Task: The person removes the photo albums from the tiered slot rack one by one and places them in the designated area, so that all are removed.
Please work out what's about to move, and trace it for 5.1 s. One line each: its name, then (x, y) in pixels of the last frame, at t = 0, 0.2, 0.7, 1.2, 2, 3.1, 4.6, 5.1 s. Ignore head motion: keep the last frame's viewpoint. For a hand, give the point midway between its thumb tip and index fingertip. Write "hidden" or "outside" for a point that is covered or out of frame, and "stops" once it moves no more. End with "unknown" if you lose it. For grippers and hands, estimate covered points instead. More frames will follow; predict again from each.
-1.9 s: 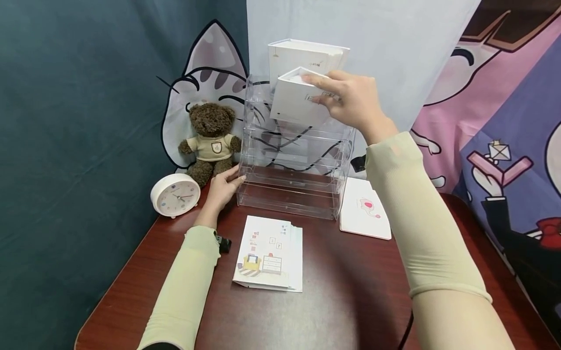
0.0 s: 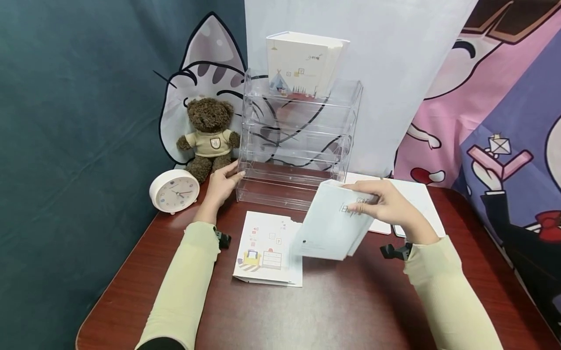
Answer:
pale blue photo album with black lettering: (335, 223) (333, 235) (333, 252) (328, 253) (322, 254) stops
right hand: (346, 201) (342, 212) (332, 225) (326, 225) (322, 230) (321, 230) (324, 146) (316, 101)

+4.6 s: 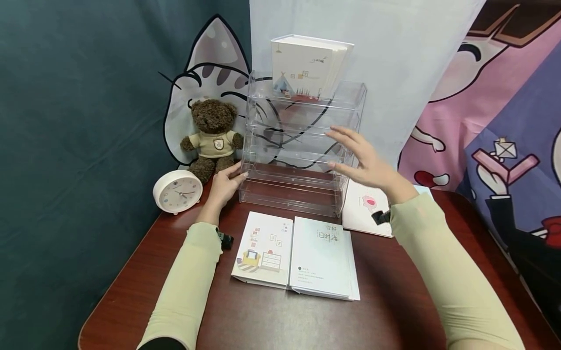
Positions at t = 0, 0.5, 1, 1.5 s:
right hand: (328, 148) (320, 103) (320, 57) (304, 41)

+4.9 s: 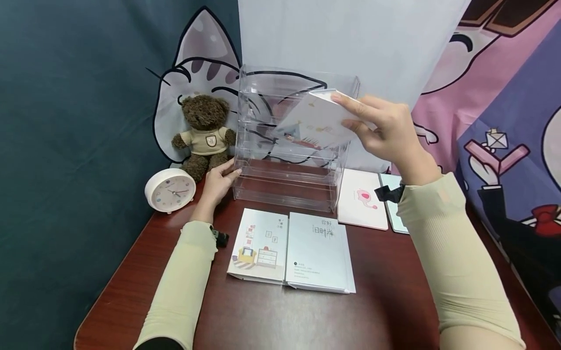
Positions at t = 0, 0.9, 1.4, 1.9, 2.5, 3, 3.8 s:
white photo album with blue tent illustration: (319, 122) (367, 158) (387, 214) (389, 262) (379, 260) (377, 261) (377, 264)
right hand: (339, 112) (392, 147) (409, 193) (388, 230) (373, 229) (371, 234) (372, 237)

